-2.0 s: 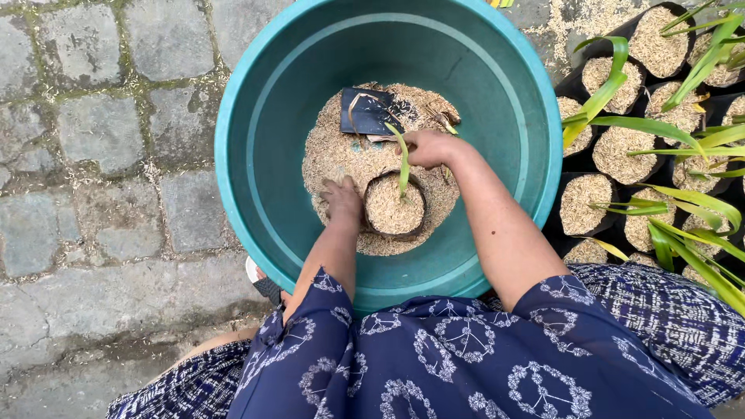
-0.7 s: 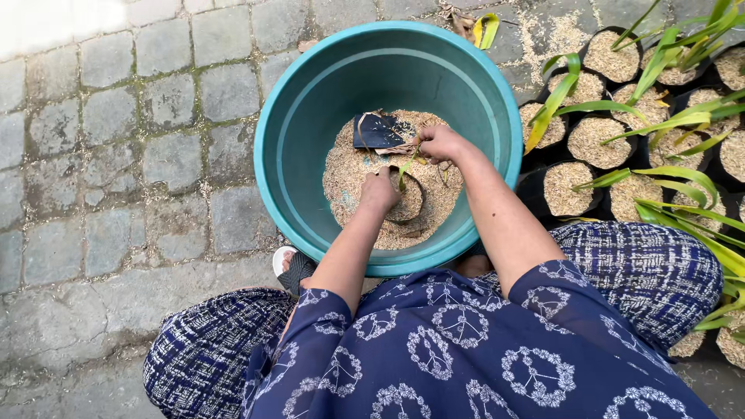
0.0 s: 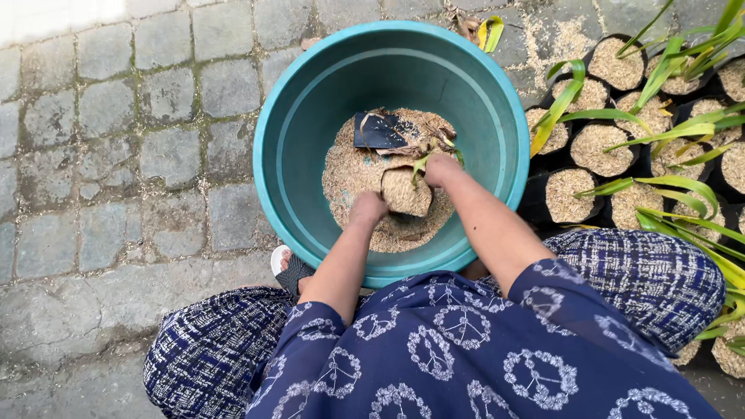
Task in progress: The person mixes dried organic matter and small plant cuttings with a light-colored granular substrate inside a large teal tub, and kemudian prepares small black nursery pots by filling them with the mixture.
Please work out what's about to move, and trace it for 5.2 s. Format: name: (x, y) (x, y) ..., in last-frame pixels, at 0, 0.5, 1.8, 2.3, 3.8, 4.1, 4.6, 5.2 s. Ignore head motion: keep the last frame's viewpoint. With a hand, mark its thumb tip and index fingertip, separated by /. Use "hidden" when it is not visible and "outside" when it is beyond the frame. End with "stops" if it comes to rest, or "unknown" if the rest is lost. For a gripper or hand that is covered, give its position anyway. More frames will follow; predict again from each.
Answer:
black nursery pot with husks and green seedling: (406, 192) (404, 201) (411, 207) (407, 194) (409, 202) (406, 201) (402, 190) (399, 192)
left hand: (384, 212)/(381, 211) (374, 204)/(379, 203) (400, 203)/(386, 196) (389, 210)/(384, 204) (396, 182)/(402, 181) (391, 175)/(397, 175) (393, 212)/(377, 173) (393, 196)/(378, 176)
right hand: (425, 185)/(431, 181) (432, 196)/(437, 200) (424, 184)/(429, 187) (413, 201)/(429, 201) (391, 190)/(403, 174) (397, 179)/(406, 172) (407, 198)/(424, 188) (411, 193)/(420, 181)

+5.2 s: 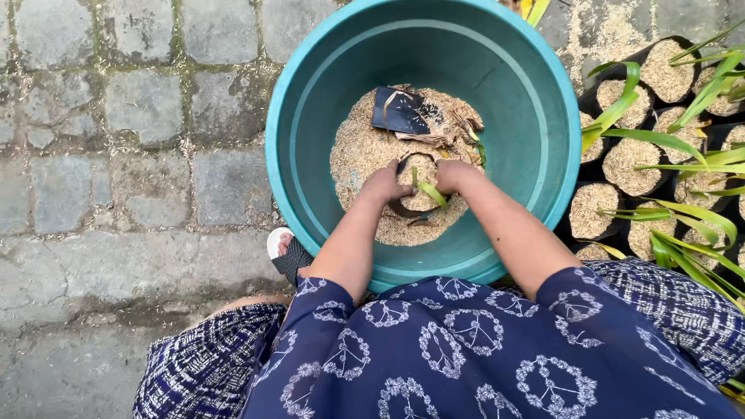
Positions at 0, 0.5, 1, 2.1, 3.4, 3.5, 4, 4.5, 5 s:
black nursery pot with husks and green seedling: (417, 185) (414, 185) (417, 190) (435, 182) (437, 185) (440, 186) (437, 188) (447, 194) (427, 188)
left hand: (414, 194)/(396, 165) (387, 168)/(386, 152) (381, 178)/(388, 162) (369, 201)/(364, 201) (393, 209)/(393, 199) (411, 202)/(400, 186) (436, 196)/(416, 177) (437, 193)/(423, 184) (396, 198)/(395, 195)
right hand: (430, 188)/(439, 172) (436, 171)/(430, 161) (441, 172)/(434, 170) (456, 155)/(453, 157) (438, 178)/(427, 170) (433, 177)/(430, 172) (435, 174)/(435, 167) (448, 172)/(447, 163) (456, 185)/(458, 180)

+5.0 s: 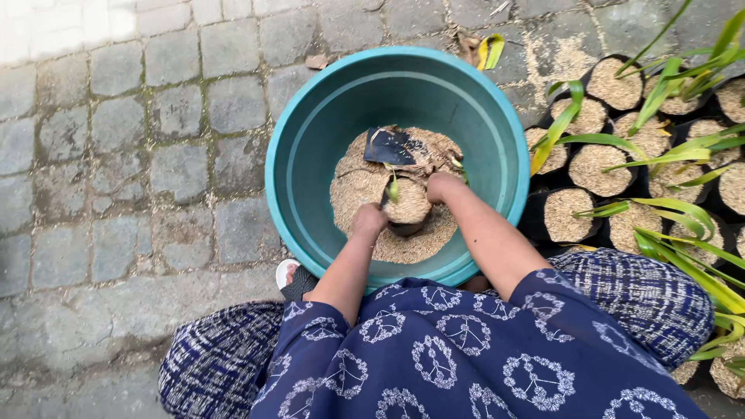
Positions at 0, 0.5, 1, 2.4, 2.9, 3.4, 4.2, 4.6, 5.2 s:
black nursery pot with husks and green seedling: (406, 204) (399, 198) (399, 201) (392, 208) (389, 199) (397, 200) (390, 204) (389, 205) (395, 201)
left hand: (379, 214)/(380, 213) (389, 222)/(369, 210) (399, 220)/(381, 214) (385, 222)/(369, 215) (382, 215)/(369, 202) (381, 207)/(373, 195) (384, 193)/(385, 188) (383, 187)/(383, 184) (389, 195)/(370, 173)
right hand: (432, 198)/(435, 194) (415, 207)/(430, 195) (405, 211)/(421, 196) (399, 207)/(417, 200) (427, 219)/(432, 222) (413, 261)/(408, 258) (415, 240)/(411, 236) (393, 198)/(392, 189) (442, 241)/(441, 236)

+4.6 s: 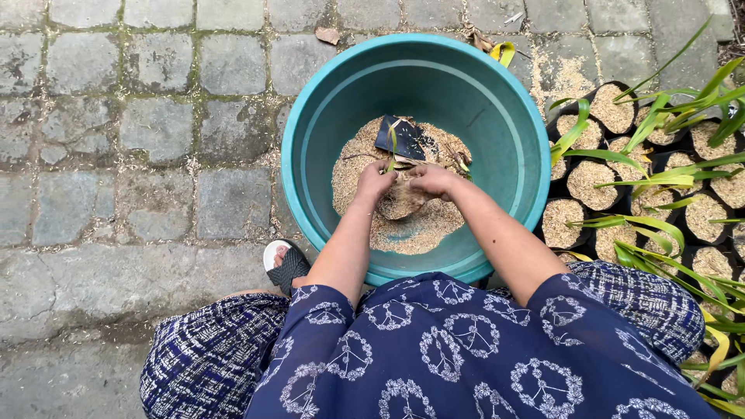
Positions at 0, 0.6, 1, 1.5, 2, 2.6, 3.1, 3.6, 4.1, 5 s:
left hand: (398, 176)/(397, 173) (406, 185)/(385, 160) (401, 184)/(385, 162) (386, 200)/(376, 192) (375, 195)/(369, 196) (398, 212)/(381, 202) (404, 206)/(384, 198) (385, 205)/(378, 194) (380, 182)/(370, 170) (377, 197)/(368, 194)
right hand: (407, 188)/(405, 180) (436, 239)/(435, 234) (424, 259)/(416, 255) (417, 185)/(430, 184) (428, 192)/(430, 196) (408, 208)/(429, 199) (411, 204)/(433, 196) (419, 201)/(430, 201) (420, 200)/(431, 201) (419, 191)/(424, 194)

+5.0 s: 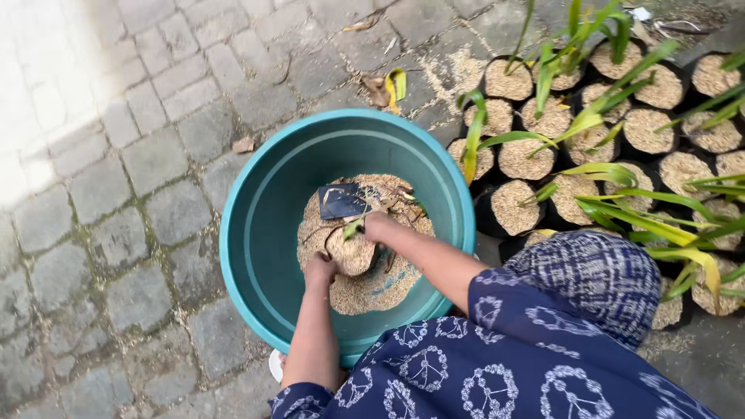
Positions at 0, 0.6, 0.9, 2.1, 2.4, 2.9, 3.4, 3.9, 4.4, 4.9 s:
black nursery pot with husks and green seedling: (350, 250) (344, 177) (406, 73) (439, 121) stops
empty black plastic nursery bag: (341, 201) (341, 201) (341, 201) (341, 201) (341, 201) (341, 201) (323, 196) (331, 216) (328, 228) (296, 226)
left hand: (336, 261)/(329, 261) (308, 193)/(306, 196) (369, 89)/(366, 91) (418, 102)/(415, 103) (414, 78)/(416, 65) (351, 189)/(337, 164) (327, 223)/(330, 207) (317, 207)/(302, 200) (324, 244)/(317, 249) (279, 223)/(281, 223)
right hand: (365, 240)/(372, 240) (371, 170)/(379, 170) (443, 55)/(445, 61) (463, 110)/(458, 113) (458, 110)/(459, 116) (458, 79)/(470, 85) (423, 76)/(420, 70) (385, 140)/(383, 131) (375, 155)/(376, 149) (305, 241)/(296, 226)

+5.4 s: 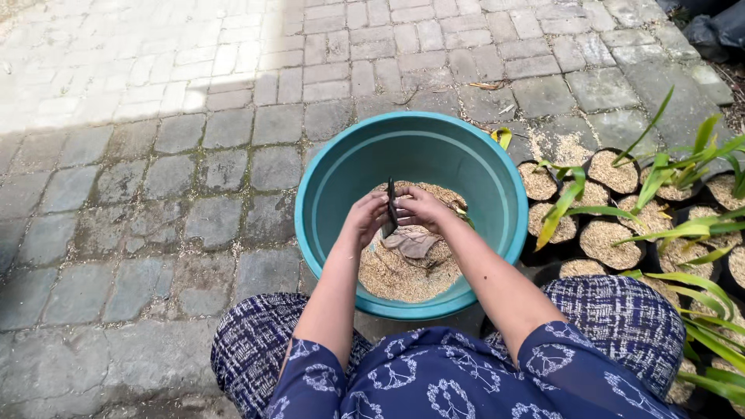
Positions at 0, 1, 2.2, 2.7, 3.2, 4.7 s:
empty black plastic nursery bag: (390, 208) (387, 215) (391, 219) (374, 215) (372, 218) (373, 232)
flat folded black plastic nursery bag: hidden hidden hidden (397, 211) (397, 213) (402, 190)
left hand: (389, 195)/(387, 195) (387, 198)/(385, 196) (371, 212)/(373, 213) (363, 210)/(365, 208) (370, 212)/(371, 210) (342, 217)/(343, 204)
right hand: (391, 202)/(393, 194) (393, 203)/(390, 198) (396, 198)/(395, 204) (390, 207)/(388, 205) (389, 208)/(390, 209) (410, 175)/(410, 165)

